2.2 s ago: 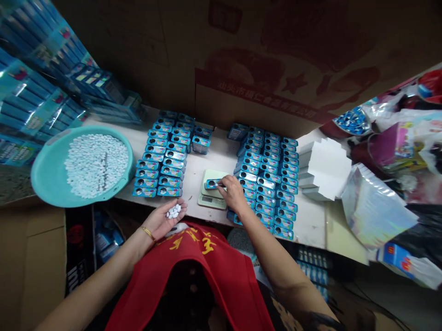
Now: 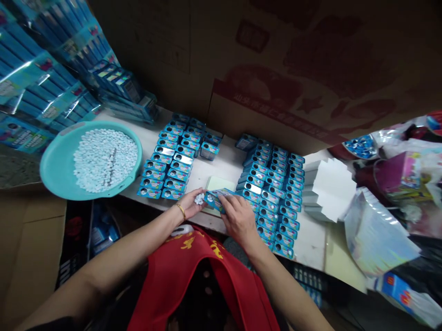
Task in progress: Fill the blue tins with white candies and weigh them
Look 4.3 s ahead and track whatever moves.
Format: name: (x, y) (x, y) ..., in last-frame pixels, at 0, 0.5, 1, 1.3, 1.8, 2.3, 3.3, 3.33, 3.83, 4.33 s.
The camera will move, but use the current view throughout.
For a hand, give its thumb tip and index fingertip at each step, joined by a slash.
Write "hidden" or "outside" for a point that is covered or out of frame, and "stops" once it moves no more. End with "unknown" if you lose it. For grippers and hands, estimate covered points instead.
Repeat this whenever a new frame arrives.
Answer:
blue tin: (216, 199) (224, 192) (227, 190) (227, 190) (227, 190) (227, 190) (225, 189) (222, 190) (206, 153) (207, 155)
handful of white candies: (200, 199) (185, 209) (179, 223) (176, 226) (178, 220) (177, 221) (188, 212) (188, 213) (166, 213) hidden
left hand: (204, 189)/(206, 190) (190, 202)/(192, 198) (187, 219)/(192, 212) (184, 222)/(189, 214) (183, 216)/(187, 210) (183, 215)/(187, 209) (192, 203)/(196, 205) (192, 204)/(196, 205) (173, 204)/(175, 203) unknown
right hand: (224, 210)/(219, 195) (227, 199)/(230, 188) (187, 222)/(187, 220) (183, 223)/(182, 220) (224, 190)/(222, 187) (248, 197)/(245, 194) (212, 205)/(213, 189) (216, 203)/(218, 187) (211, 156)/(208, 151) (248, 142)/(246, 137)

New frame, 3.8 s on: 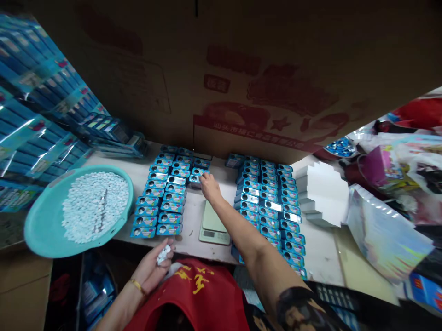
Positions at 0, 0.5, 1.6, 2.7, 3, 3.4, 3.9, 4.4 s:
blue tin: (235, 160) (232, 162) (222, 223) (218, 221) (203, 229) (216, 221) (223, 221) (223, 221)
handful of white candies: (164, 255) hidden (180, 275) (180, 251) (191, 232) (189, 231) (180, 255) (181, 268)
right hand: (202, 182)/(200, 178) (236, 162)/(234, 157) (188, 270)/(186, 264) (223, 227)/(222, 215) (211, 239)/(202, 225) (220, 230)/(217, 216) (216, 258)/(211, 248) (207, 272)/(203, 267)

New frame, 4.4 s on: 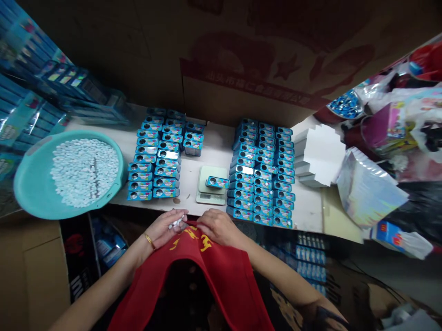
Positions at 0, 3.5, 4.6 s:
left hand: (184, 215)/(187, 212) (70, 191)/(68, 192) (213, 184)/(217, 184)
right hand: (201, 225)/(198, 221) (230, 192)/(232, 178) (241, 203)/(238, 196)

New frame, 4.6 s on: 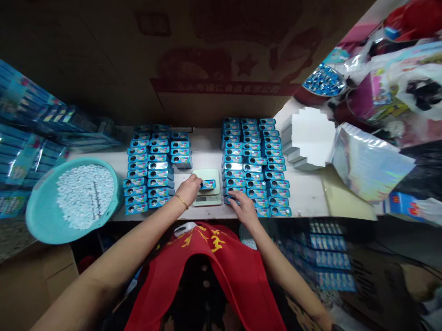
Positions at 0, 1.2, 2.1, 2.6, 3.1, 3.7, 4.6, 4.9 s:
handful of white candies: hidden hidden hidden hidden (91, 203) (167, 218) (174, 205) (165, 215)
left hand: (201, 186)/(205, 186) (184, 192)/(185, 190) (121, 187)/(117, 180) unknown
right hand: (230, 199)/(227, 194) (232, 196)/(228, 191) (228, 200)/(226, 194) (220, 202)/(217, 198) (210, 203)/(206, 199) (173, 220)/(170, 218) (205, 186)/(200, 183) (228, 185)/(226, 182)

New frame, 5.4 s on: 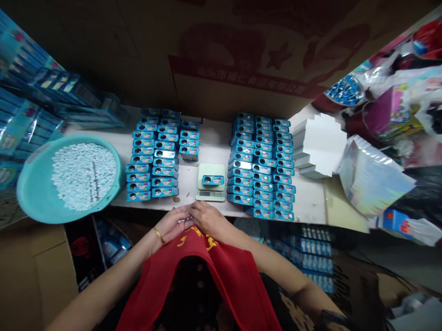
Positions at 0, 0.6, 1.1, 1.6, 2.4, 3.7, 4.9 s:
blue tin: (213, 180) (213, 180) (213, 180) (213, 180) (211, 181) (185, 159) (185, 159)
blue tin: (240, 199) (240, 199) (240, 199) (240, 199) hidden (236, 198) (211, 181)
handful of white candies: (184, 219) (182, 211) (188, 219) (188, 217) (159, 215) (165, 210) (169, 212)
left hand: (193, 216)/(198, 207) (187, 208)/(192, 199) (192, 225)/(200, 211) (191, 220)/(198, 209) (164, 210)/(166, 202) (170, 204)/(173, 197) (174, 209)/(176, 199)
right hand: (192, 220)/(188, 216) (215, 181)/(211, 178) (191, 224)/(190, 221) (205, 196)/(201, 196) (217, 185)/(216, 169) (239, 204)/(237, 203) (240, 186)/(237, 182)

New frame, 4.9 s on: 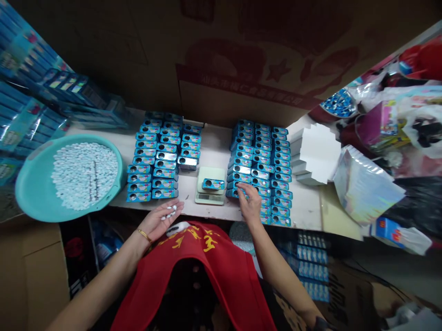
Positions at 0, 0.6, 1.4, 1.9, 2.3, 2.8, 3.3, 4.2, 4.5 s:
handful of white candies: (169, 213) (172, 213) (174, 219) (188, 197) (177, 207) (164, 211) (167, 214) (177, 218) (180, 211)
left hand: (174, 210)/(177, 200) (176, 208)/(181, 201) (180, 207)/(184, 206) (193, 190)/(199, 187) (181, 200)/(186, 196) (168, 205)/(172, 198) (171, 208)/(174, 199) (182, 206)/(186, 203) (184, 200)/(191, 198)
right hand: (240, 189)/(237, 186) (221, 183)/(220, 183) (182, 219)/(177, 216) (208, 186)/(205, 181) (220, 183)/(214, 180) (234, 186)/(231, 181) (207, 188)/(203, 186) (185, 218)/(181, 216) (211, 184)/(205, 182)

